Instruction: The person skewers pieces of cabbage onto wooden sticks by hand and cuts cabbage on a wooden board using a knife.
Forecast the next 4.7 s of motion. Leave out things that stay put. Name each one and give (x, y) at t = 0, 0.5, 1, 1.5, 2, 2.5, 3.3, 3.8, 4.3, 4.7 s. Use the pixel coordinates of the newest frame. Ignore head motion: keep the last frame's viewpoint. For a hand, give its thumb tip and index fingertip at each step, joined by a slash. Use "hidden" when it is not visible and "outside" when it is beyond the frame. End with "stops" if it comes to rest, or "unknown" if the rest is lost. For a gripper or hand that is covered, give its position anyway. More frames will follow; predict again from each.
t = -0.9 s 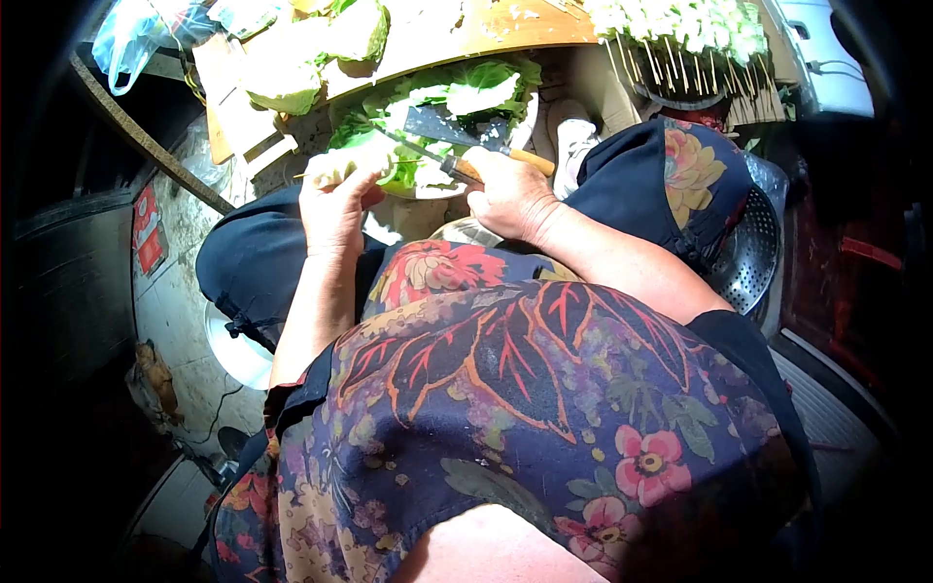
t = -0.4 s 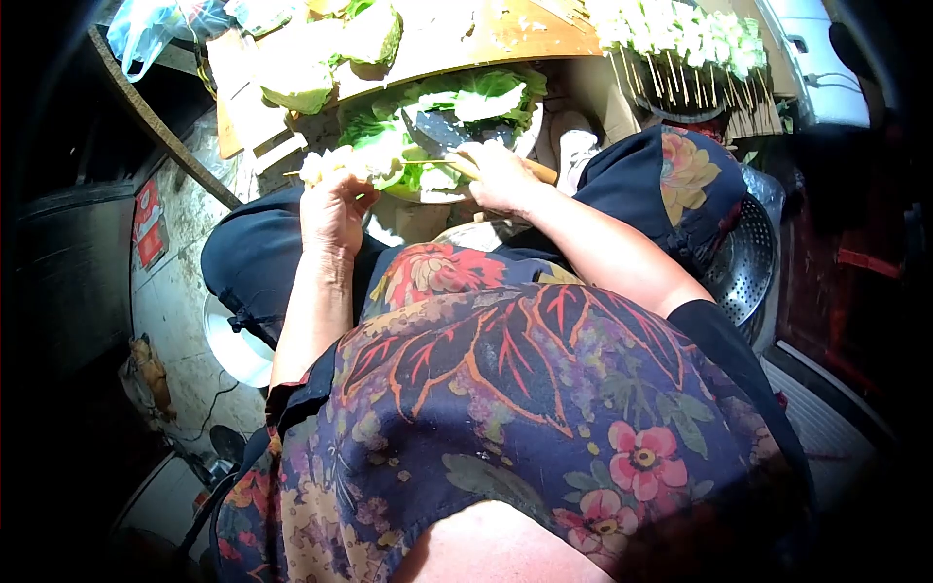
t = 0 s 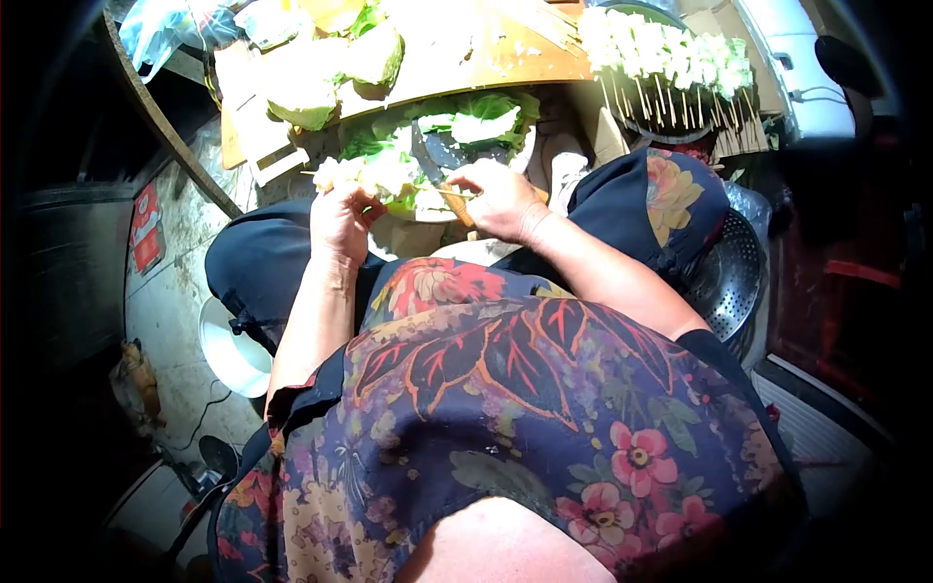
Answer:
cabbage skewer: (372, 178) (435, 119) (739, 71) (730, 68) (733, 69) (653, 6) (362, 32) (395, 36) (500, 18) (505, 20)
left hand: (361, 187)/(363, 163) (391, 162)/(381, 132) (315, 115)/(321, 99) (351, 92)/(354, 86) (387, 80)/(392, 77) (391, 17)/(402, 21) outside outside (332, 22)/(323, 21) (369, 53)/(343, 49)
right hand: (465, 198)/(452, 182) (491, 176)/(483, 182) (723, 109)/(718, 108) (735, 113)/(730, 111) (730, 111)/(728, 110) (683, 59)/(677, 57) (387, 36)/(388, 50) (412, 34)/(409, 51) (510, 28)/(516, 33) (470, 51)/(466, 42)

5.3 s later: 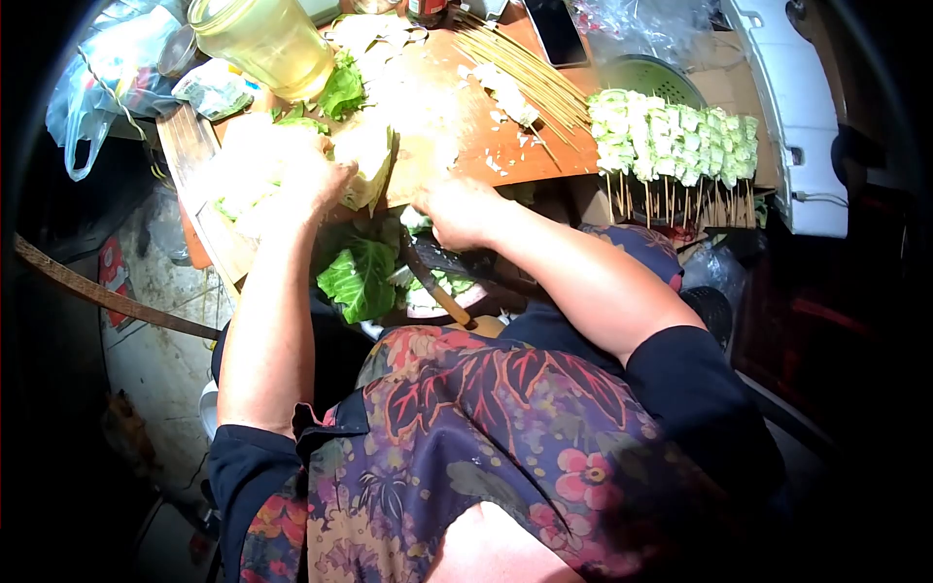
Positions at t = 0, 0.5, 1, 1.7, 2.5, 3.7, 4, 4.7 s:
cleaver with wooden handle: (459, 262) (465, 264) (465, 264) (459, 167) (424, 160) (465, 114) (497, 107) (477, 127)
cabbage wedge: (363, 163) (382, 175) (384, 175) (385, 168) (385, 178) (411, 133) (357, 152) (369, 163)
left hand: (348, 164)/(325, 144) (376, 164)/(350, 144) (383, 168)/(358, 147) (382, 161)/(369, 146) (382, 152)/(376, 135) (420, 122)/(416, 104) (432, 124)/(426, 116) (412, 97)/(397, 92)
right hand: (446, 219)/(432, 207) (518, 307)/(499, 296) (505, 318)/(491, 303) (502, 234)/(498, 168) (486, 226)/(480, 214) (494, 186)/(499, 178) (513, 179)/(520, 169) (503, 190)/(501, 157)

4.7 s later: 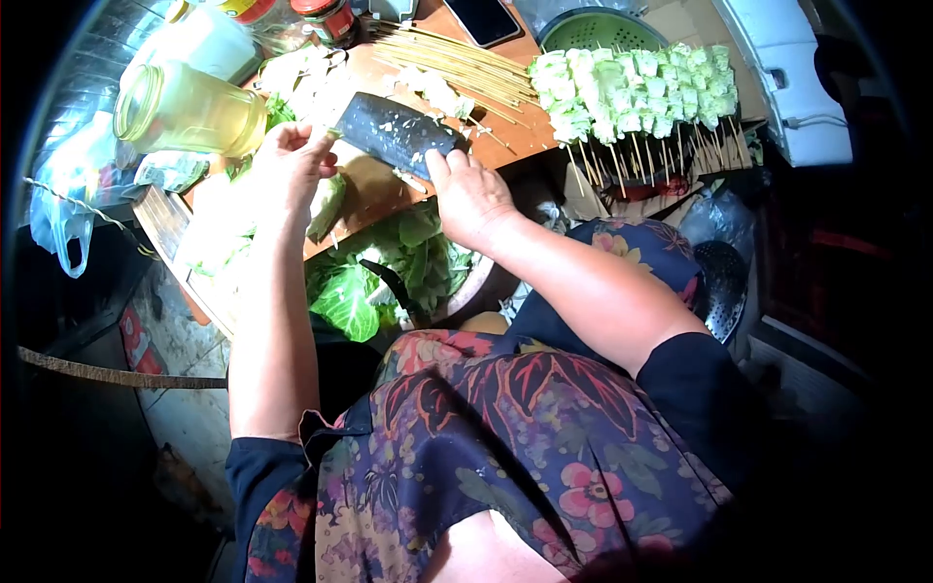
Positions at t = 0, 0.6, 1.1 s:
cabbage skewer: (437, 93) (427, 94) (333, 188)
small cut cabbage piece: (322, 128) (305, 138) (256, 157)
left hand: (329, 130)/(317, 129) (303, 149)/(296, 134) (249, 160)/(244, 150)
right hand: (449, 193)/(440, 159) (464, 134)/(473, 137) (391, 221)/(390, 214)

